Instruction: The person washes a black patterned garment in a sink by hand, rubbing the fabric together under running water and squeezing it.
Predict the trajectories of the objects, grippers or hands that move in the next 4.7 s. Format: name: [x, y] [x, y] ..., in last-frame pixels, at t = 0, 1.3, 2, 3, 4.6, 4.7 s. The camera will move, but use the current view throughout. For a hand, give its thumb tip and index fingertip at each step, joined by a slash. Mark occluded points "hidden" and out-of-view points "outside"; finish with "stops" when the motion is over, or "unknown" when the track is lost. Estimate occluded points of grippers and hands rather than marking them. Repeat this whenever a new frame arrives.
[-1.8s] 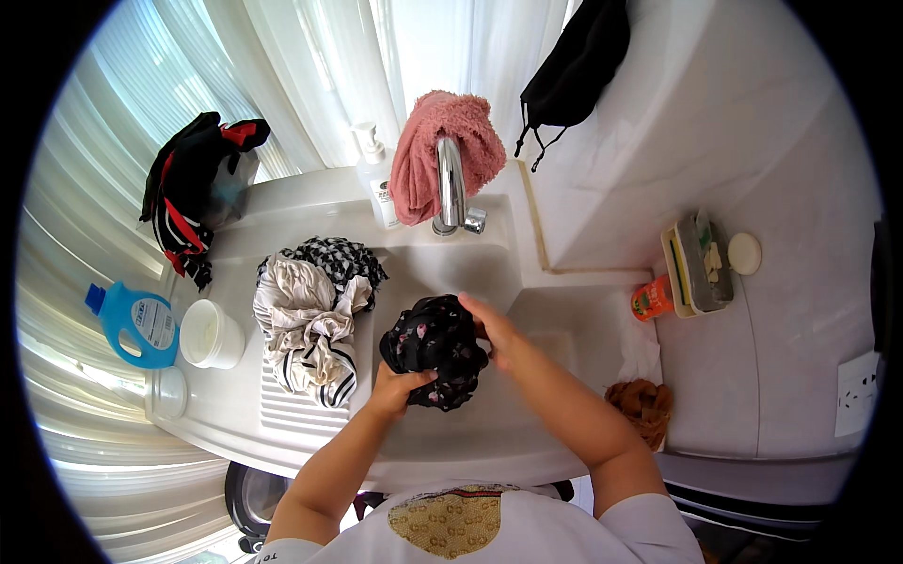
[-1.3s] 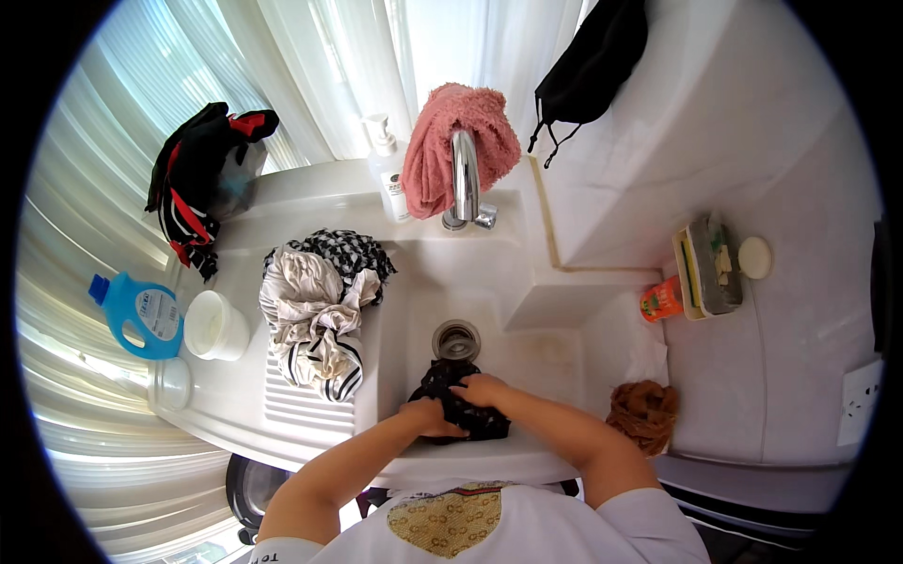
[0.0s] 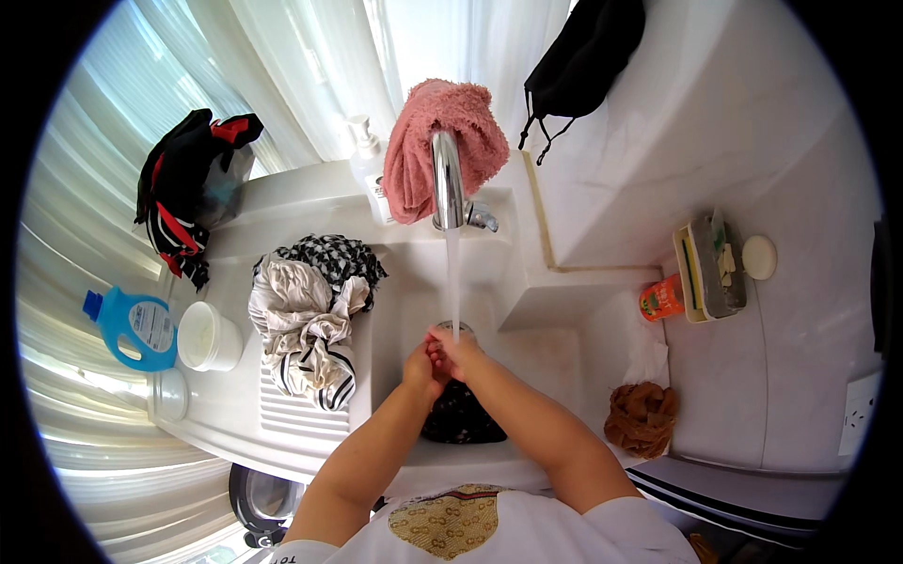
left hand: [428, 342]/[435, 339] [459, 399]/[449, 391] [470, 351]/[475, 354] [448, 332]/[460, 335] [457, 433]/[448, 415] [457, 434]/[448, 416]
right hand: [431, 328]/[427, 339] [464, 359]/[473, 339] [561, 377]/[563, 385] [464, 343]/[460, 360] [458, 375]/[451, 349] [459, 378]/[452, 351]

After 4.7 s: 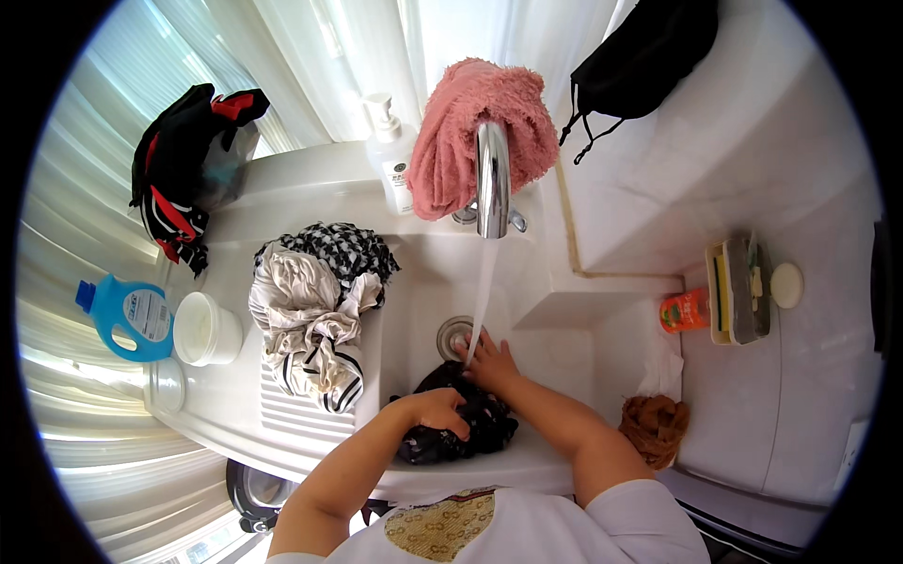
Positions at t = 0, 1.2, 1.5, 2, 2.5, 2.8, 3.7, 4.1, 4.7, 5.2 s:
black patterned garment: [460, 417] [462, 414] [461, 413] [468, 367] [482, 378] [507, 372] [463, 391] [459, 378] [461, 385] [469, 386]
left hand: [465, 438]/[455, 417] [469, 413]/[463, 397] [464, 405]/[460, 394] [456, 333]/[455, 307] [456, 386]/[456, 334] [429, 355]/[461, 334] [445, 364]/[442, 325] [429, 329]/[446, 330] [451, 324]/[470, 328] [475, 331]/[473, 338]
right hand: [466, 375]/[460, 346] [465, 364]/[454, 346] [462, 363]/[453, 346] [481, 326]/[476, 324] [505, 372]/[490, 340] [585, 335]/[567, 294] [446, 361]/[444, 333] [466, 358]/[463, 332] [467, 329]/[462, 331] [482, 332]/[480, 340]

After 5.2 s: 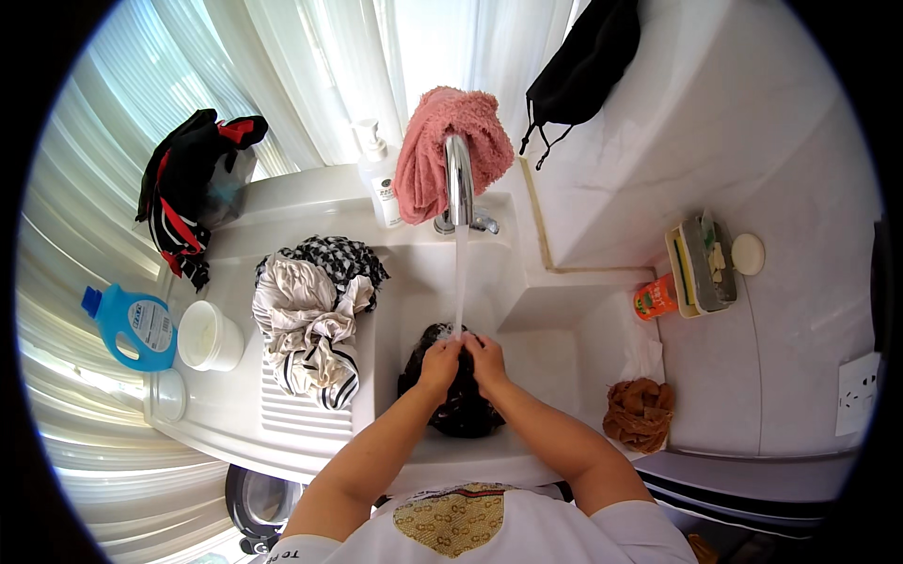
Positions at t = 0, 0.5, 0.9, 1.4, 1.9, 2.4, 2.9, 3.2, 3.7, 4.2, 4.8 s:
black patterned garment: [457, 386] [455, 378] [454, 375] [453, 372] [456, 387] [451, 373] [471, 368] [477, 353] [452, 370] [458, 388] [463, 388]
left hand: [459, 333]/[458, 341] [422, 352]/[426, 334] [455, 346]/[454, 322] [416, 310]/[445, 310] [444, 327]/[450, 333] [418, 303]/[425, 308] [477, 389]/[449, 329] [443, 361]/[451, 335] [403, 314]/[447, 315] [441, 330]/[452, 337] [485, 344]/[462, 323]
right hand: [466, 334]/[465, 343] [458, 355]/[479, 319] [478, 342]/[466, 322] [467, 321]/[469, 307] [459, 333]/[461, 336] [448, 354]/[460, 306] [495, 342]/[492, 312] [528, 329]/[516, 289] [442, 355]/[457, 295] [453, 340]/[461, 338] [477, 378]/[473, 312]

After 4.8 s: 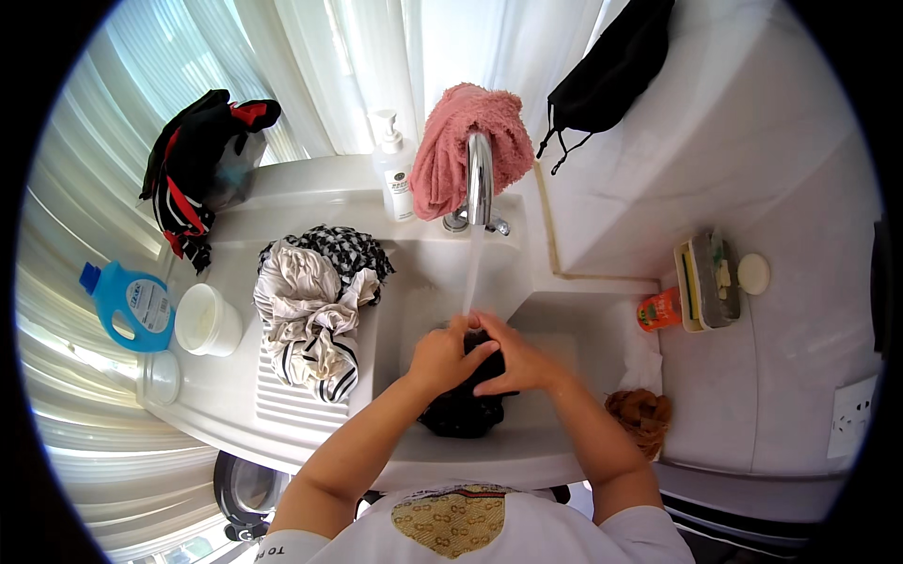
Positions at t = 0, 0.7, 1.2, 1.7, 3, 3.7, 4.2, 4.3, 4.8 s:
black patterned garment: [464, 388] [479, 363] [452, 377] [461, 374] [473, 386] [460, 361] [450, 364] [451, 366] [479, 369]
left hand: [490, 345]/[468, 323] [446, 355]/[448, 334] [459, 329]/[462, 331] [436, 319]/[458, 326] [477, 381]/[477, 328] [417, 342]/[428, 325] [409, 336]/[422, 330] [420, 328]/[441, 324] [450, 324]/[473, 327]
right hand: [478, 379]/[480, 312] [525, 321]/[516, 310] [456, 380]/[452, 324] [475, 341]/[468, 318] [497, 371]/[495, 342] [494, 339]/[488, 324] [441, 340]/[442, 308] [449, 348]/[442, 324] [444, 360]/[466, 331]

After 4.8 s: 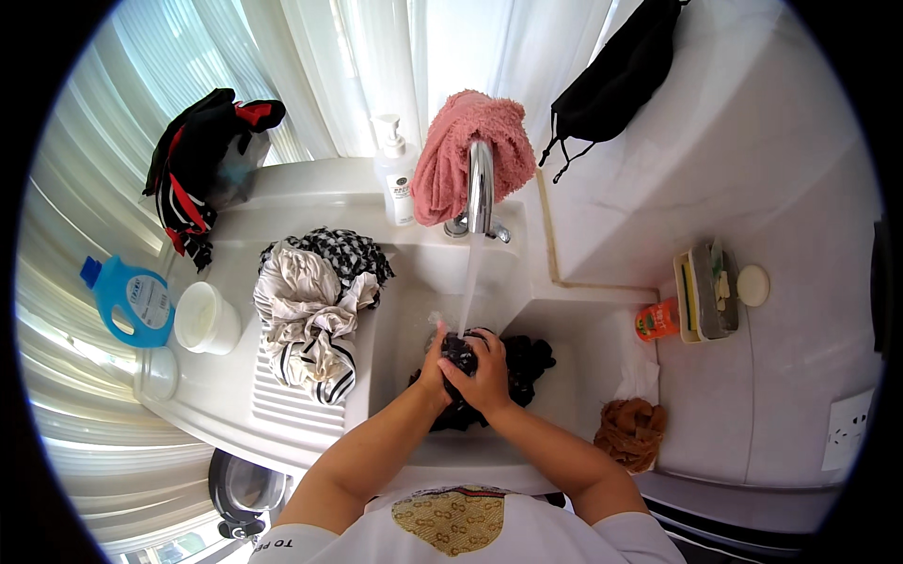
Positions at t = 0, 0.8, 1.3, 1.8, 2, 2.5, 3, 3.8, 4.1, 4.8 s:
black patterned garment: [477, 375] [464, 381] [474, 367] [467, 366] [476, 374] [483, 373] [485, 382] [481, 379] [475, 374] [493, 385]
left hand: [449, 329]/[471, 333] [471, 349]/[459, 335] [464, 387]/[464, 350] [426, 335]/[438, 313] [451, 337]/[447, 316] [418, 308]/[457, 314] [447, 337]/[456, 344] [444, 328]/[434, 334] [422, 326]/[442, 321] [445, 333]/[460, 343]
right hand: [442, 365]/[465, 337] [475, 372]/[468, 323] [476, 368]/[472, 333] [484, 351]/[474, 313] [487, 336]/[484, 320] [430, 357]/[452, 318] [455, 340]/[463, 338] [464, 360]/[472, 323] [459, 367]/[464, 328] [446, 342]/[454, 344]

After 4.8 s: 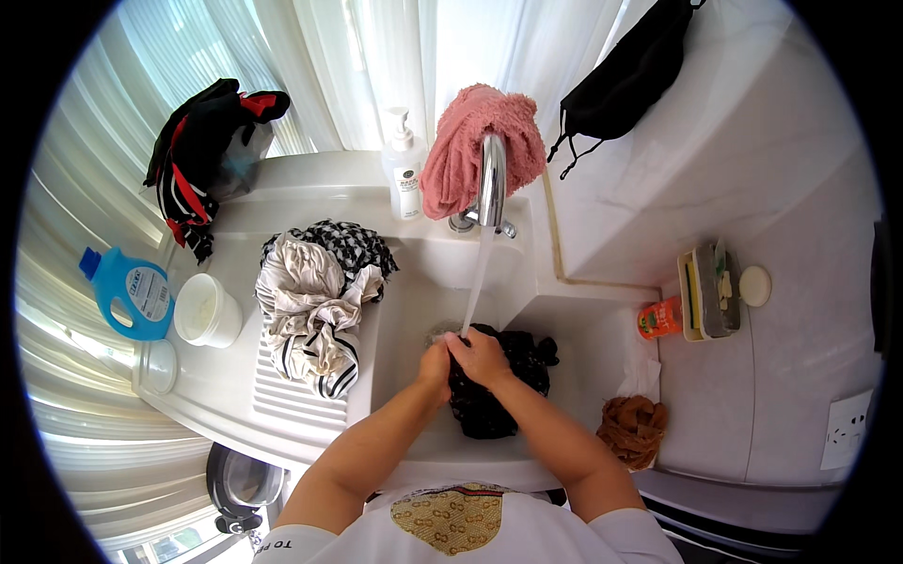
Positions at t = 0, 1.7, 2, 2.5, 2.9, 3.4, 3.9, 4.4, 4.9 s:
black patterned garment: [494, 381] [483, 377] [482, 381] [448, 356] [481, 374] [473, 358] [469, 365] [484, 370] [459, 365]
left hand: [447, 328]/[461, 338] [444, 347]/[424, 315] [441, 366]/[448, 329] [403, 308]/[423, 304] [453, 397]/[449, 325] [415, 330]/[439, 319] [424, 316]/[449, 323] [439, 319]/[463, 333] [408, 322]/[433, 314]
right hand: [448, 337]/[456, 339] [472, 332]/[469, 337] [454, 358]/[467, 326] [485, 371]/[498, 334] [505, 350]/[490, 335] [512, 312]/[501, 314] [474, 334]/[474, 321] [456, 333]/[469, 331] [459, 355]/[469, 301]

